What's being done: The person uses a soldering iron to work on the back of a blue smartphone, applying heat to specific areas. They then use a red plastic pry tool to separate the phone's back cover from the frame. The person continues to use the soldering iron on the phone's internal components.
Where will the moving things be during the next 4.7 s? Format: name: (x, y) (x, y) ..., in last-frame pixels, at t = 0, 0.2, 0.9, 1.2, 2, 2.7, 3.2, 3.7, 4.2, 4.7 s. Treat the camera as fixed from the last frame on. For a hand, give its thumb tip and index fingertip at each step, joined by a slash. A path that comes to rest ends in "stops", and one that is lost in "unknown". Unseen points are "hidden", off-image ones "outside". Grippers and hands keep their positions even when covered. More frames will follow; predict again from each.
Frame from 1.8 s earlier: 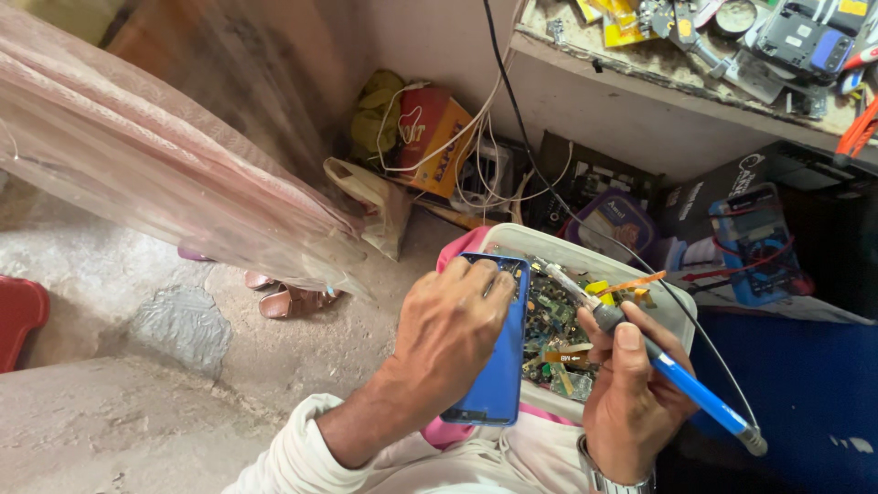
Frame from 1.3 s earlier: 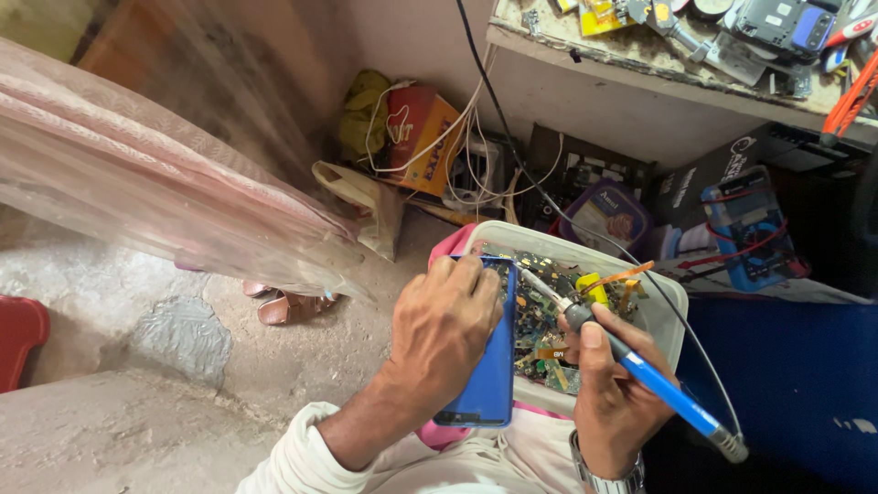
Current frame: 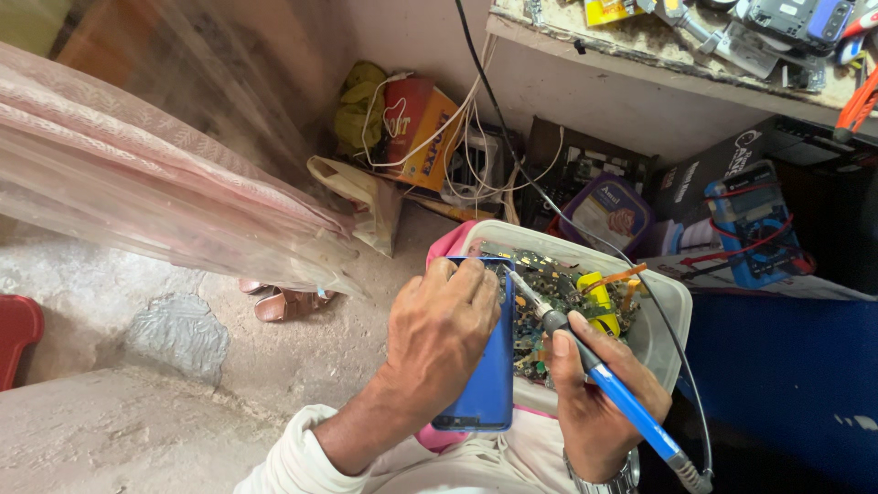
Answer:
blue soldering iron: (598, 370) (596, 368) (599, 367) (599, 369) (592, 366) (593, 369) (591, 370) (594, 373) (608, 380) (632, 385)
left hand: (496, 305)/(492, 285) (494, 305)/(491, 283) (491, 304)/(490, 281) (490, 301)/(488, 281) (489, 299)/(489, 279) (489, 304)/(488, 279) (490, 305)/(489, 275) (490, 305)/(488, 284) (488, 309)/(487, 276) (465, 278)/(453, 255)
right hand: (560, 333)/(578, 313) (557, 331)/(576, 312) (563, 333)/(579, 311) (562, 333)/(580, 313) (554, 330)/(573, 311) (551, 331)/(573, 311) (553, 333)/(572, 314) (556, 335)/(575, 313) (573, 339)/(591, 318) (599, 346)/(621, 321)

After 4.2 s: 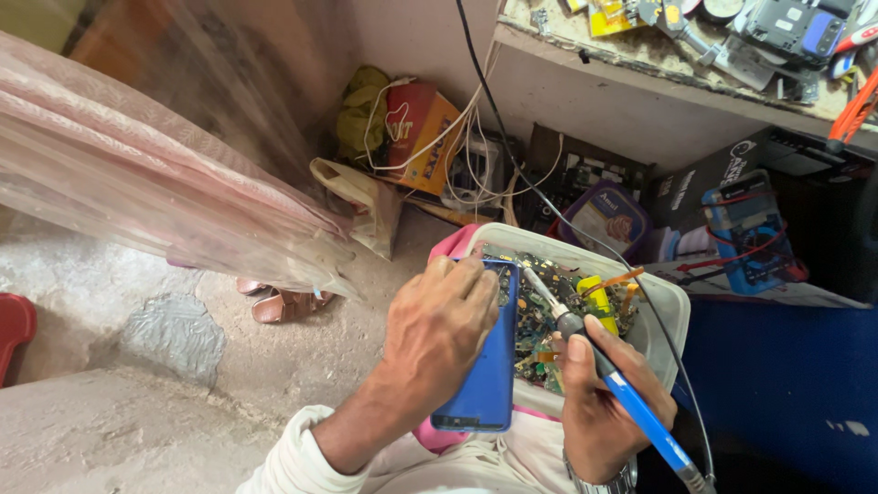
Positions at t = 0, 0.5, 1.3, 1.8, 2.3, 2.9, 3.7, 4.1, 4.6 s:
blue soldering iron: (610, 379) (634, 384) (547, 396) (538, 378) (527, 373) stops
blue phone back cover: (484, 349) (478, 349) (501, 317) (496, 327) (492, 326) stops
small solder wire spool: hidden (429, 273) (399, 347) (391, 352) stops
left hand: (494, 308)/(493, 276) (471, 278)/(460, 256) (425, 331)/(407, 280) (418, 340)/(413, 279) stops
right hand: (577, 339)/(594, 319) (602, 346)/(623, 322) (509, 376)/(522, 345) (502, 358)/(508, 330) (489, 357)/(500, 330) stops

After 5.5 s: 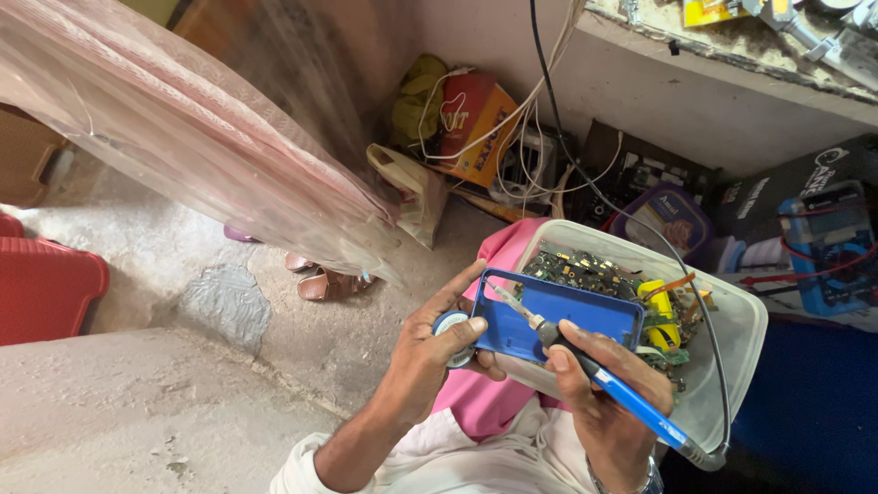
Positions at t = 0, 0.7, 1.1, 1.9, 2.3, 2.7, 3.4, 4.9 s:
blue soldering iron: (594, 372) (591, 372) (622, 360) (613, 337) (613, 339) (611, 341) (613, 343) (619, 342)
right hand: (556, 350)/(566, 323) (554, 350)/(566, 325) (585, 342)/(587, 316) (574, 326)/(570, 305) (573, 327)/(566, 303) (572, 329)/(568, 307) (577, 330)/(571, 309) (582, 330)/(577, 307)

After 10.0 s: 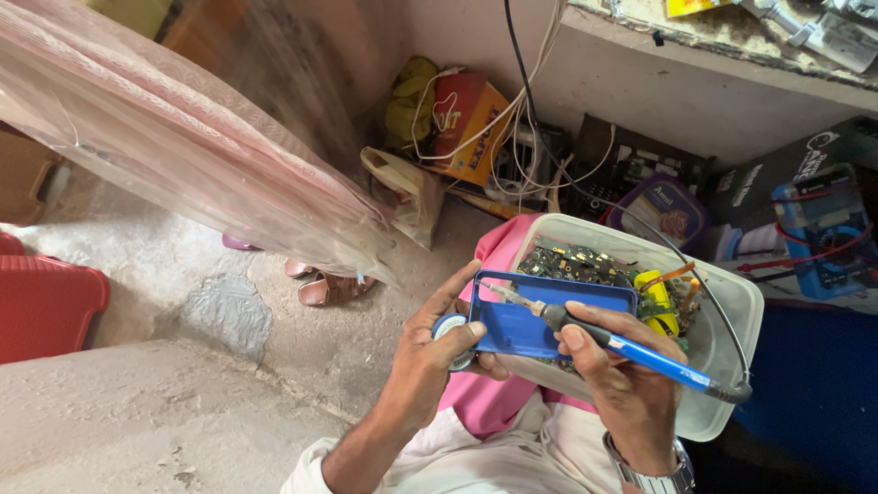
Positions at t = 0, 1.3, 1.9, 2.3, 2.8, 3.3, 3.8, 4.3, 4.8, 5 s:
blue soldering iron: (606, 340) (623, 357) (687, 385) (683, 384) (601, 386) (582, 380) (572, 384) (576, 380) stops
blue phone back cover: (553, 316) (556, 321) (571, 311) (567, 311) (549, 314) stops
right hand: (570, 333)/(574, 307) (588, 350)/(597, 320) (714, 423)/(700, 369) (703, 413)/(704, 358) (573, 378)/(582, 344) (559, 369)/(570, 339) (543, 371)/(557, 345) (549, 367)/(559, 341) stops

